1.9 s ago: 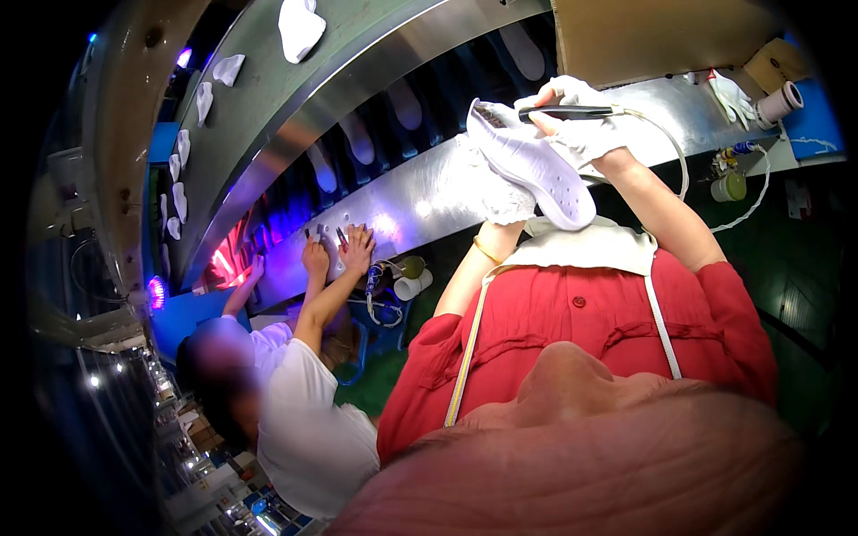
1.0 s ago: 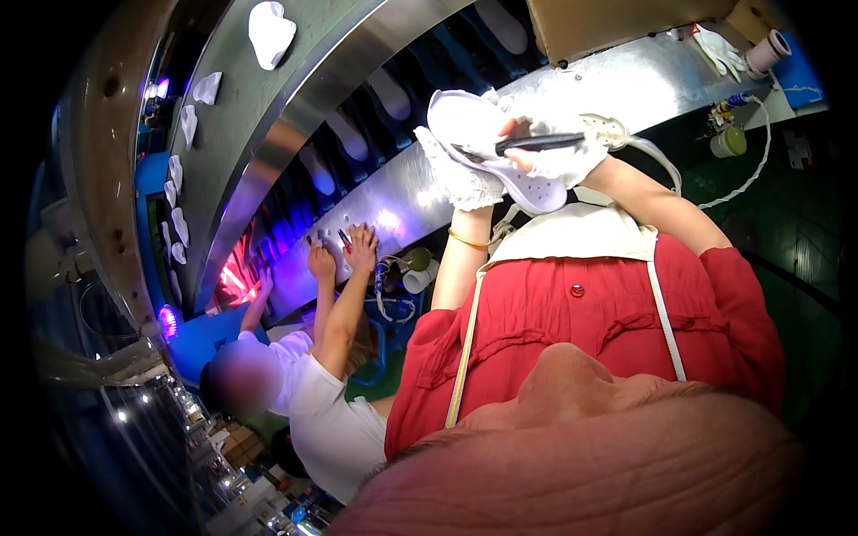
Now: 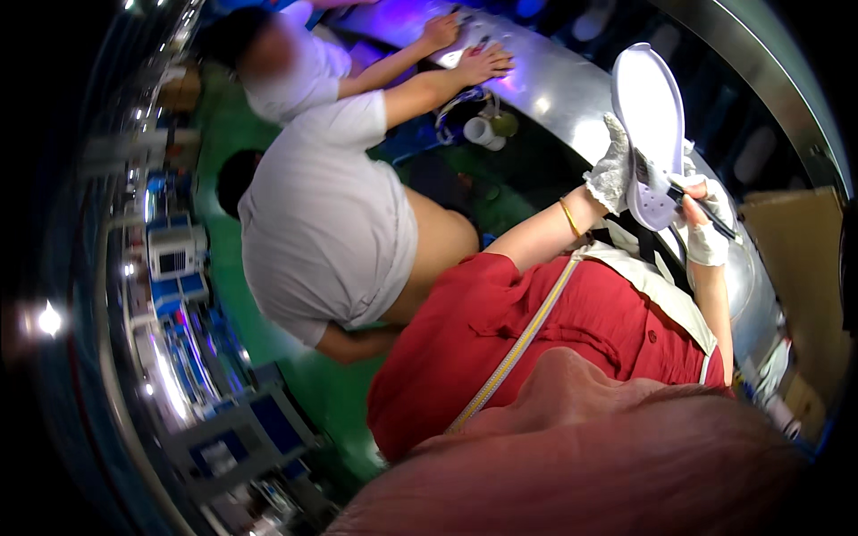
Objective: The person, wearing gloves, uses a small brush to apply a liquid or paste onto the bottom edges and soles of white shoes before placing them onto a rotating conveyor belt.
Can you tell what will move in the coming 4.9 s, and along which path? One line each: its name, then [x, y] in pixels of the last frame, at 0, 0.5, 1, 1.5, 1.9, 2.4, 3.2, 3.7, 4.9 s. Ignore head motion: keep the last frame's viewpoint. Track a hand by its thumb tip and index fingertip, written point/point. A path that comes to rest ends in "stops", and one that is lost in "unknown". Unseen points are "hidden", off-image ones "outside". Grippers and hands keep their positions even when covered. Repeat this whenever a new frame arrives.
black-handled brush with hose: [686, 200] [687, 176] [714, 161] [717, 182] [742, 232] [749, 237] [775, 253] [760, 258] [756, 276]
white shoe sole: [649, 134] [607, 107] [631, 71] [646, 69] [723, 132] [725, 148] [715, 118] [727, 211] [754, 184]
left hand: [603, 114]/[675, 130] [546, 114]/[637, 89] [568, 76]/[667, 70] [621, 50]/[686, 66] [691, 89]/[722, 119] [739, 125]/[742, 144] [699, 75]/[738, 108] [730, 161]/[752, 184] [729, 131]/[767, 174]
right hand: [692, 196]/[696, 191] [686, 171]/[689, 165] [705, 159]/[705, 156] [699, 175]/[708, 169] [714, 232]/[721, 225] [727, 234]/[733, 231] [760, 242]/[769, 242] [754, 237]/[765, 233] [745, 260]/[749, 257]

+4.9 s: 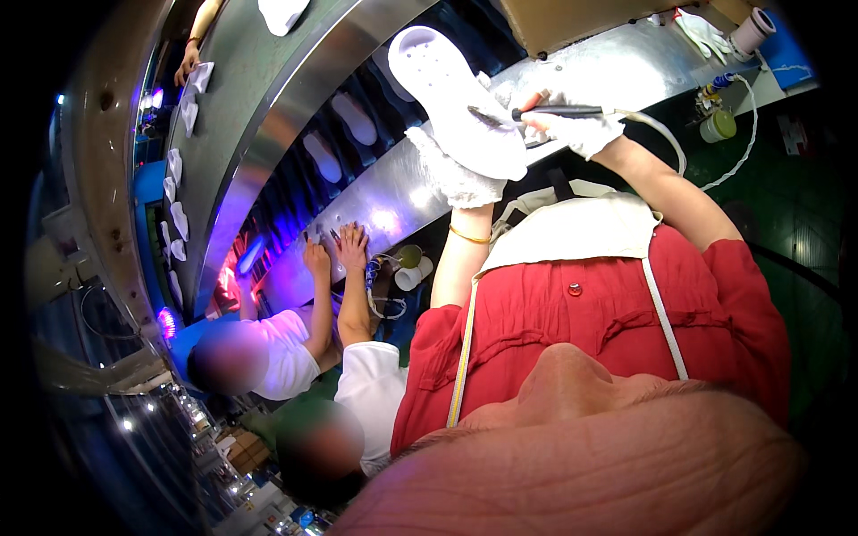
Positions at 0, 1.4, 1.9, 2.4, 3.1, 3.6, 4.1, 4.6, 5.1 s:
black-handled brush with hose: [543, 113] [523, 129] [537, 100] [534, 99] [531, 84] [515, 74] [530, 107] [586, 90] [641, 67]
white shoe sole: [457, 103] [431, 87] [493, 95] [490, 116] [469, 80] [477, 81] [467, 79] [467, 60] outside
left hand: [406, 132]/[453, 79] [379, 103]/[434, 62] [460, 73]/[484, 76] [480, 74]/[506, 84] [431, 96]/[464, 72] [437, 102]/[474, 75] [434, 95]/[469, 73] [418, 64]/[459, 42] outside
right hand: [524, 127]/[523, 119] [510, 148]/[507, 136] [523, 140]/[514, 131] [541, 121]/[532, 115] [504, 102]/[511, 95] [490, 79]/[495, 71] [518, 107]/[515, 95] [586, 91]/[575, 84] [636, 70]/[636, 57]

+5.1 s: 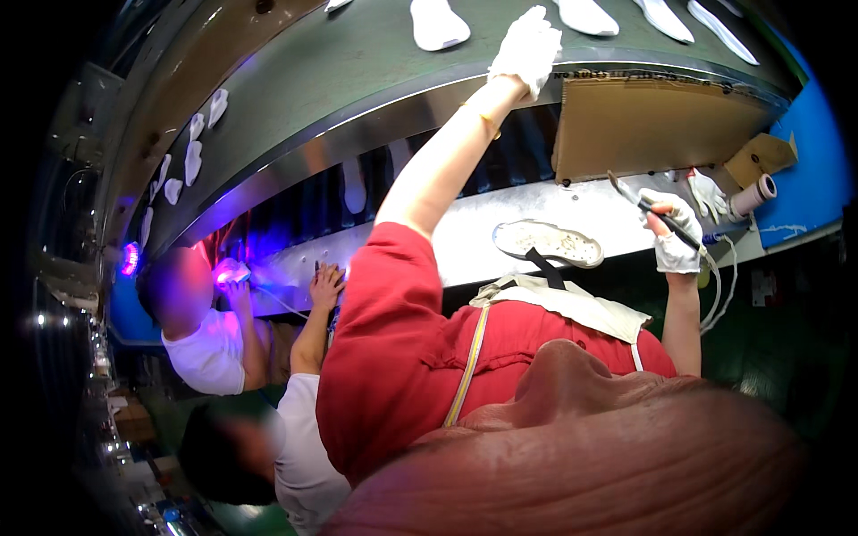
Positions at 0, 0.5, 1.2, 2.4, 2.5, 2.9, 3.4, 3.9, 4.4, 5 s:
black-handled brush with hose: [654, 214] [600, 208] [605, 201] [539, 256] [545, 256] [558, 240] [543, 250] [552, 237] [552, 240] [549, 225]
white shoe sole: [438, 23] [418, 31] [498, 253] [503, 242] [501, 252] [504, 226] [455, 194] [467, 188] [515, 196] [496, 202]
left hand: [537, 61]/[550, 41] [431, 56]/[421, 41] [435, 195]/[507, 190] [444, 194]/[505, 186] [448, 201]/[508, 195] [457, 218]/[506, 204] [406, 208]/[478, 159] [404, 207]/[481, 159] [482, 169]/[511, 173] [486, 165]/[508, 170]
right hand: [649, 216]/[653, 206] [587, 213]/[590, 201] [595, 202]/[599, 188] [527, 258]/[529, 248] [531, 263]/[532, 252] [543, 243]/[542, 241] [521, 251]/[523, 245] [528, 255]/[531, 245] [537, 263]/[535, 254] [539, 248]/[539, 240]

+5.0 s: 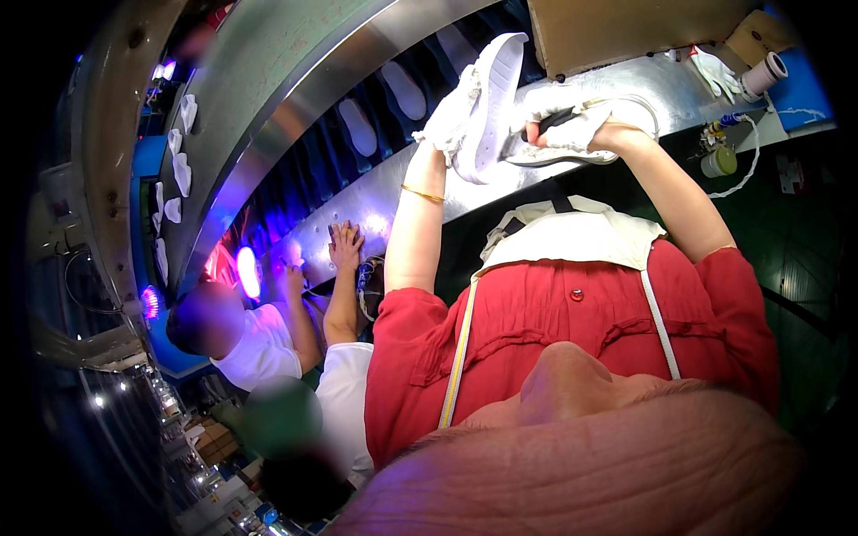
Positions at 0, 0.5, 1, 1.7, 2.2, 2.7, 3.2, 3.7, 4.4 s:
black-handled brush with hose: [550, 121] [566, 99] [569, 86] [544, 146] [551, 151] [551, 153] [559, 126] [567, 156] [553, 115]
white shoe sole: [489, 107] [447, 69] [516, 134] [487, 120] [467, 114] [468, 85] [466, 76] [460, 80] [516, 107]
left hand: [468, 72]/[495, 73] [404, 78]/[444, 61] [475, 120]/[508, 102] [444, 102]/[481, 80] [409, 101]/[464, 73] [419, 111]/[467, 70] [413, 104]/[460, 62] [406, 97]/[463, 60] [475, 76]/[511, 84]
right hand: [544, 147]/[543, 138] [553, 123]/[555, 112] [546, 90]/[554, 83] [537, 158]/[530, 143] [529, 164]/[529, 157] [527, 161]/[529, 153] [532, 140]/[531, 132] [538, 176]/[537, 169] [539, 155]/[531, 143]

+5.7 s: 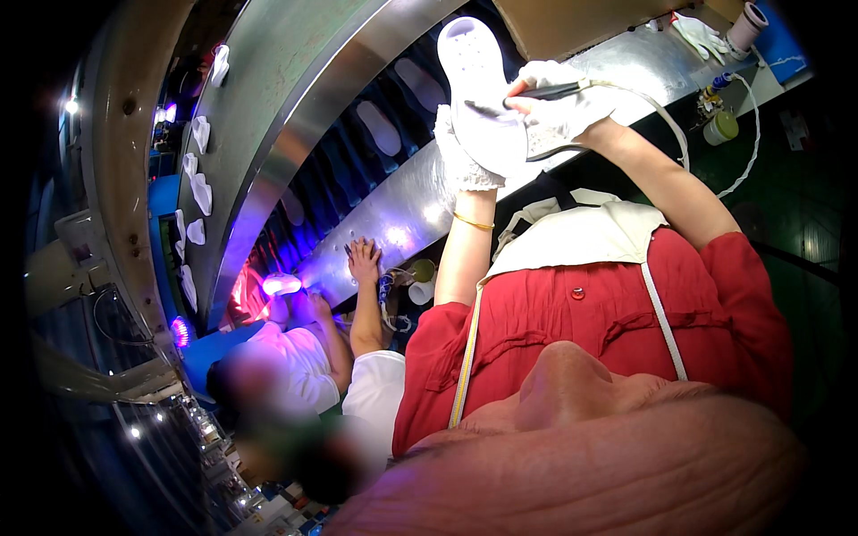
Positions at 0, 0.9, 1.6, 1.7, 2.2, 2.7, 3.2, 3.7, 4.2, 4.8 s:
black-handled brush with hose: [536, 94] [534, 123] [535, 91] [535, 98] [537, 119] [595, 68] [575, 77] [562, 70] [548, 75] [542, 100]
white shoe sole: [480, 96] [479, 102] [459, 97] [455, 97] [423, 70] outside outside stops
white shoe sole: [201, 193] [201, 193] [201, 193] [201, 193] [201, 193] [201, 193] [201, 193] [201, 193] [207, 165] [220, 126]
white shoe sole: [196, 232] [196, 232] [196, 232] [196, 232] [196, 232] [196, 232] [196, 232] [195, 232] [198, 206] [204, 168]
left hand: [438, 110]/[474, 86] [431, 118]/[471, 88] [418, 123]/[449, 96] [418, 121]/[453, 95] [373, 98]/[433, 60] outside [238, 163]/[220, 164] [210, 224]/[196, 222] [203, 220]/[193, 204] [229, 140]/[237, 122]
right hand: [507, 107]/[510, 100] [521, 133]/[515, 116] [522, 103]/[523, 98] [515, 116]/[521, 115] [515, 137]/[512, 127] [580, 68]/[574, 61] [574, 75]/[569, 67] [555, 67]/[553, 59] [537, 75]/[539, 69] [535, 102]/[537, 94]

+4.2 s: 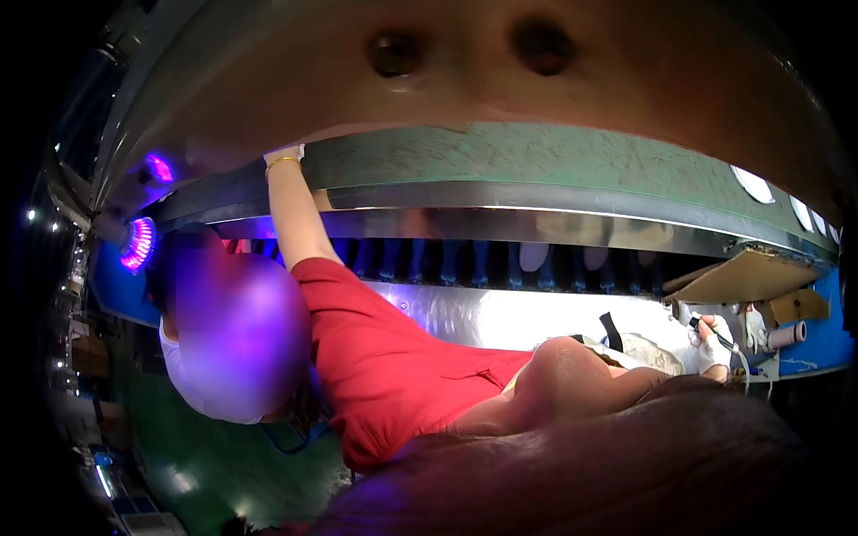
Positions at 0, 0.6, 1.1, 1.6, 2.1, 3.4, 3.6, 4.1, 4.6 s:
black-handled brush with hose: [706, 330] [694, 344] [711, 366] [713, 370] [725, 370] [712, 388] [707, 403] [711, 401] [717, 386]
white shoe sole: [375, 94] [448, 81] [701, 152] [697, 150] [719, 369] [683, 376] [676, 378] [683, 343] [701, 330]
white shoe sole: [306, 116] [374, 93] [644, 124] stops
left hand: [289, 134]/[296, 106] [432, 103]/[449, 97] [647, 171]/[662, 160] [682, 177]/[676, 163] [736, 269]/[723, 299] [679, 324]/[692, 322] [676, 326]/[680, 323] [664, 335]/[685, 324] [666, 333]/[713, 314]
right hand: [702, 325]/[703, 320] [692, 343]/[693, 337] [707, 364]/[707, 359] [707, 372]/[710, 363] [721, 366]/[722, 361] [703, 393]/[704, 382] [698, 407]/[700, 399] [703, 404]/[705, 400] [711, 390]/[708, 384]

